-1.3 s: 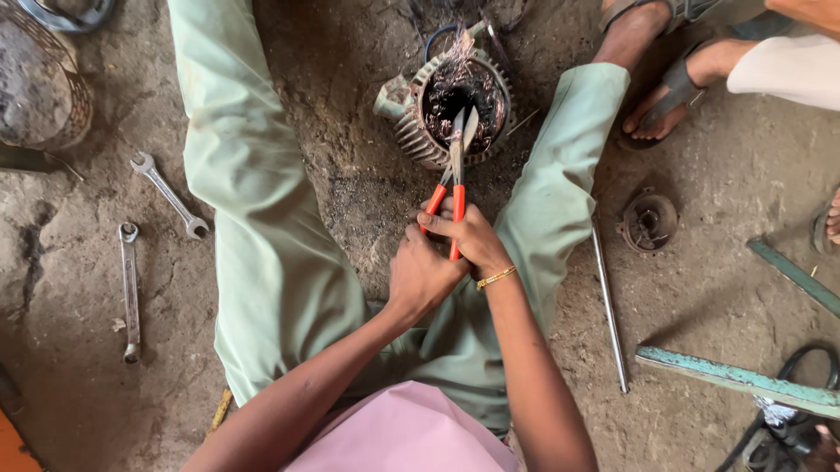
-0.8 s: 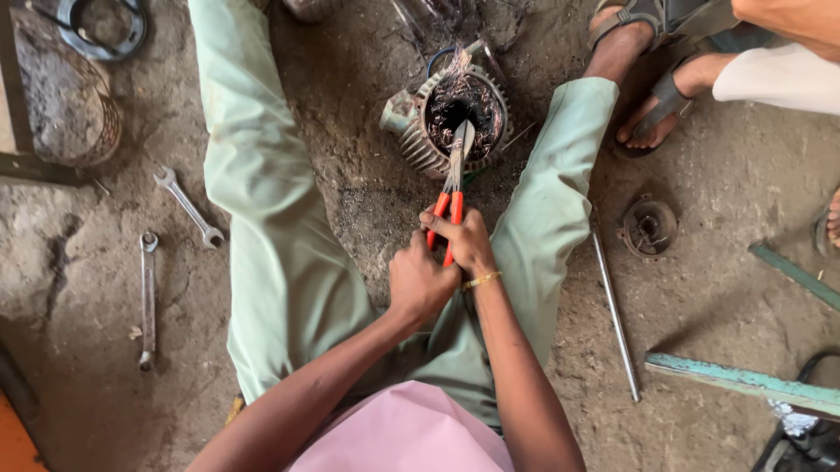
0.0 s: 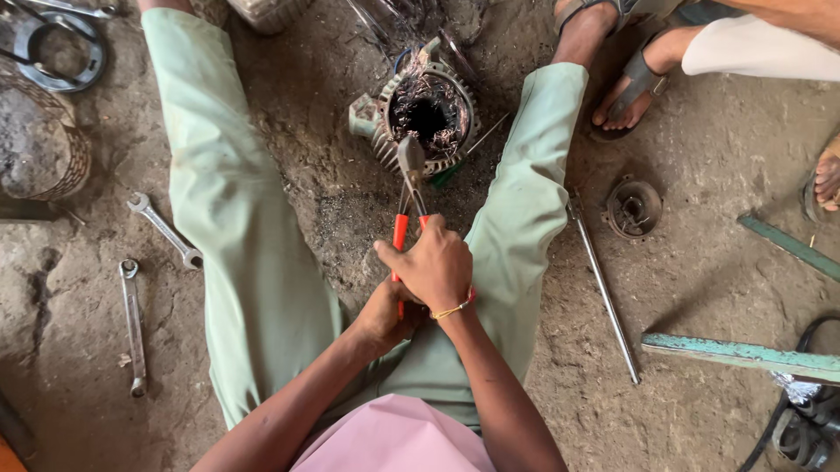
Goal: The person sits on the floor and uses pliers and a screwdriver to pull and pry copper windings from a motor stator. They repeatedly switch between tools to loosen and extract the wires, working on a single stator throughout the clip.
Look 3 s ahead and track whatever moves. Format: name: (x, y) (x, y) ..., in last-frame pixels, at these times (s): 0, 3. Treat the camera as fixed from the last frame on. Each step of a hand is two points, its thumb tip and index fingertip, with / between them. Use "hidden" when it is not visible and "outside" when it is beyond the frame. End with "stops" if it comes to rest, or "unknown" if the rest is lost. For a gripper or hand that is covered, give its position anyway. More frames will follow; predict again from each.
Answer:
orange-handled metal snips: (412, 214) (358, 173)
left hand: (420, 297)/(435, 285) (380, 206)/(376, 219)
right hand: (377, 244)/(427, 232) (424, 127)/(483, 94)

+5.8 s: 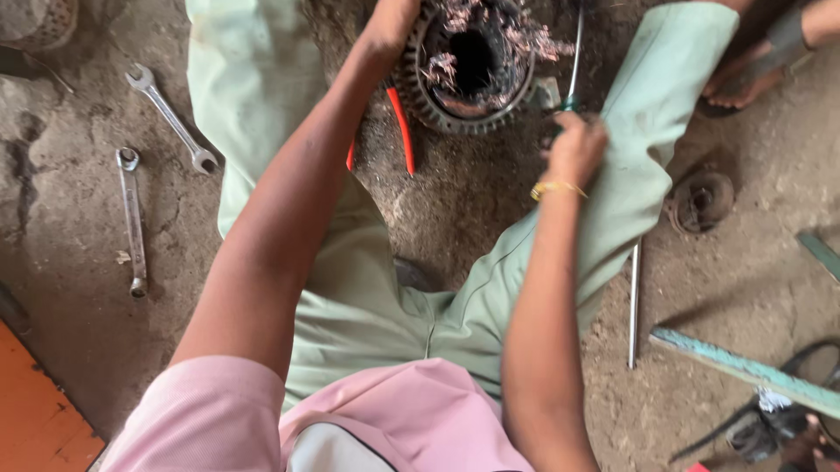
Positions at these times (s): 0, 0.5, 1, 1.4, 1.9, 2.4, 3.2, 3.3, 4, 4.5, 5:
green-handled screwdriver: (574, 87) (509, 202) (458, 198) (404, 209) (383, 173) (381, 190) (412, 126) (412, 125) (400, 165) (410, 142) (418, 133)
finned motor stator with copper windings: hidden (460, 70) (461, 78) (450, 106) stops
right hand: (560, 89)/(561, 95) (520, 241)/(538, 219) (461, 236)/(479, 213) (399, 215)/(392, 196) (378, 170)/(364, 181) (399, 161)/(382, 168) (429, 160)/(412, 171) (431, 164)/(413, 176) (428, 151)/(407, 160) (390, 159)/(396, 177) (395, 162)/(421, 167)

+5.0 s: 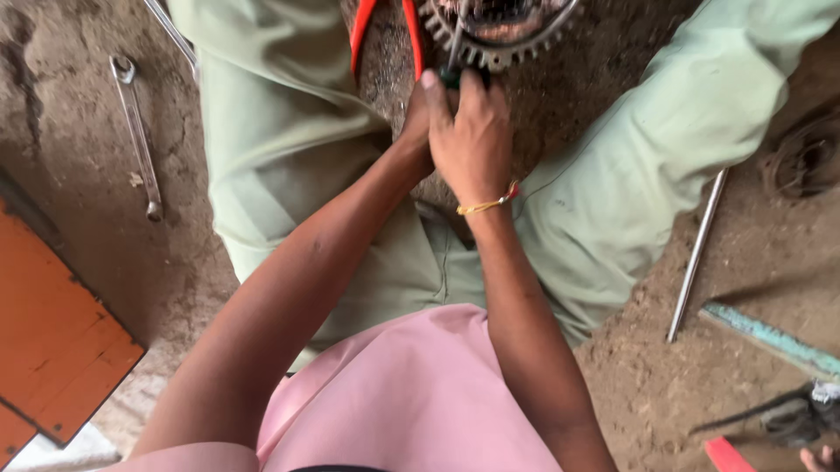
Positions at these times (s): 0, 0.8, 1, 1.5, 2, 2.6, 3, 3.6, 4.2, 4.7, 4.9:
orange-handled metal snips: (388, 16) (388, 16) (388, 16) (388, 16) (388, 16) (388, 16) (388, 16) (388, 16) (376, 35) (370, 22) (382, 44)
green-handled screwdriver: (457, 42) (518, 148) (511, 152) (512, 168) (513, 152) (481, 105) (504, 74) (501, 70) (547, 129) (496, 149) (496, 149)
left hand: (468, 63)/(471, 81) (510, 270)/(500, 259) (535, 273)/(511, 267) (570, 267)/(519, 270) (545, 205)/(547, 256) (492, 185)/(491, 207) (499, 158)/(490, 163) (508, 127)/(494, 132) (416, 60)/(405, 49) (405, 24)/(387, 21) (414, 30)/(396, 40)
right hand: (424, 80)/(457, 88) (497, 139)/(484, 140) (504, 136)/(485, 151) (522, 109)/(478, 130) (518, 84)/(491, 97) (500, 68)/(471, 94) (524, 89)/(507, 117) (466, 117)/(487, 108) (526, 132)/(547, 135) (397, 52)/(434, 47) (419, 73)/(433, 75)

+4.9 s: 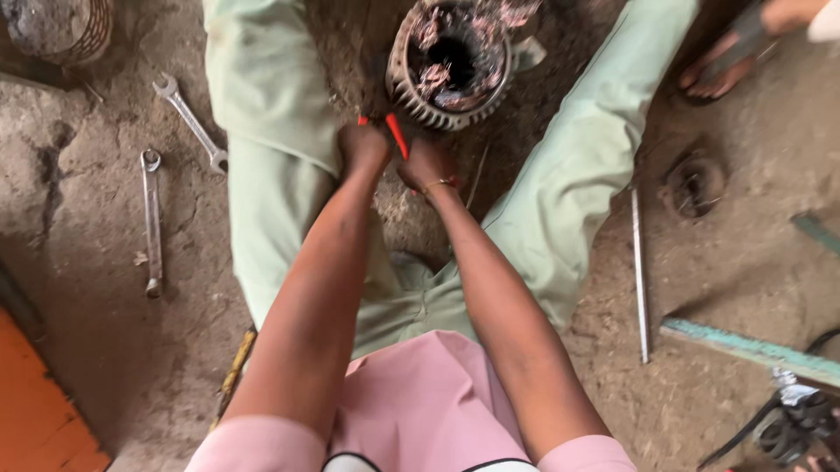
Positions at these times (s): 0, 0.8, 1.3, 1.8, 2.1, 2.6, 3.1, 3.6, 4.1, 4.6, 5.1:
orange-handled metal snips: (378, 118) (495, 181) (484, 165) (448, 116) (441, 108) (426, 115) (434, 137) (436, 131) (441, 135) (441, 138) (449, 132)
left hand: (384, 127)/(369, 136) (479, 226)/(476, 262) (485, 214)/(485, 245) (452, 170)/(466, 192) (454, 167)/(466, 190) (470, 243)/(423, 214) (462, 242)/(441, 237) (467, 231)/(420, 200) (477, 244)/(416, 212) (464, 240)/(413, 214) (449, 223)/(457, 227)
right hand: (392, 154)/(402, 156) (538, 221)/(523, 231) (540, 204)/(528, 212) (485, 166)/(489, 174) (470, 156)/(473, 150) (431, 147)/(429, 168) (428, 182)/(445, 190) (430, 168)/(423, 161) (433, 181)/(422, 162) (424, 176)/(418, 161) (401, 165)/(460, 173)

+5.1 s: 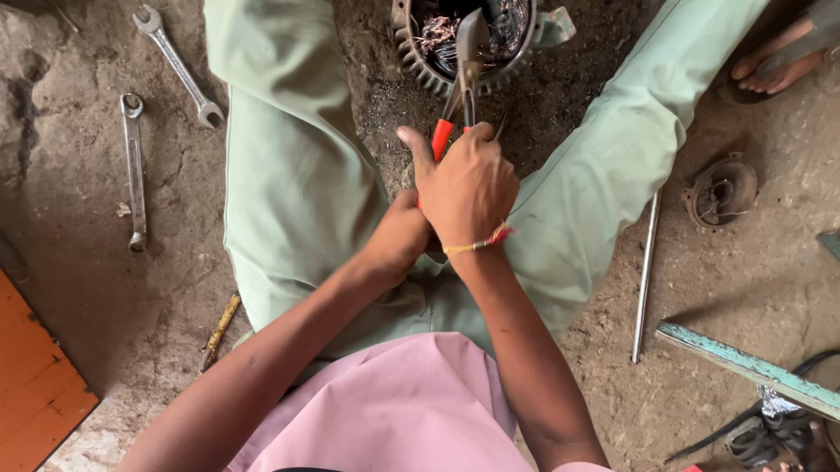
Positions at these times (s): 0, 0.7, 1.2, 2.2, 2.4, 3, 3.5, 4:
orange-handled metal snips: (458, 118) (460, 113) (455, 114) (459, 118) (461, 116) (454, 128) (474, 110) (465, 119)
left hand: (451, 206)/(461, 210) (441, 188)/(445, 203) (430, 163)/(456, 186) (449, 197)/(454, 226) (447, 194)/(433, 223) (455, 224)/(434, 232) (496, 204)/(471, 179) (471, 223)/(456, 233)
right hand: (406, 138)/(469, 153) (473, 142)/(466, 126) (470, 138)/(462, 122) (450, 134)/(461, 154) (477, 125)/(463, 133) (457, 162)/(443, 163) (470, 138)/(446, 146) (437, 157)/(445, 152)

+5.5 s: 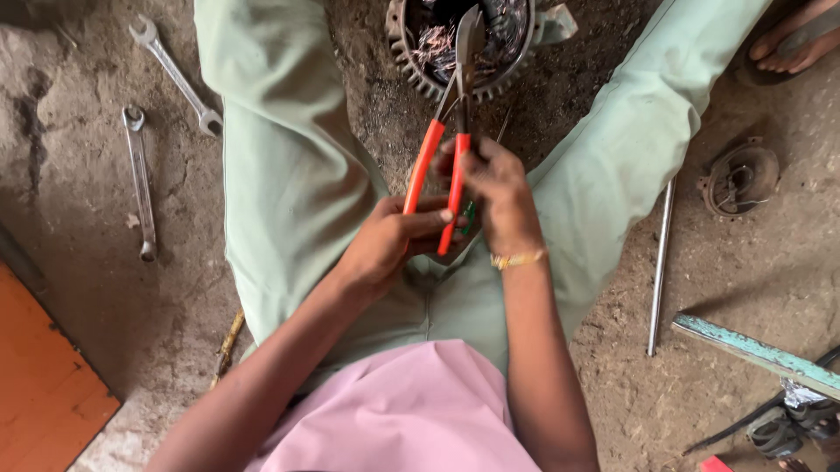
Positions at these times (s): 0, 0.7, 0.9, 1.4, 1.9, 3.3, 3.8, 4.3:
orange-handled metal snips: (450, 125) (458, 114) (450, 124) (462, 169) (495, 139) (473, 98) (467, 108) (464, 112)
left hand: (448, 213)/(462, 208) (437, 177)/(441, 209) (427, 202)/(426, 233) (475, 273)/(461, 274) (568, 253)/(513, 243) (475, 201)/(454, 177) (467, 223)/(477, 220) (479, 214)/(469, 203)
right hand: (455, 150)/(441, 140) (447, 143)/(454, 152) (445, 160)/(453, 172) (474, 185)/(455, 192) (490, 158)/(462, 165) (484, 107)/(473, 136) (441, 138)/(461, 146) (431, 154)/(455, 158)

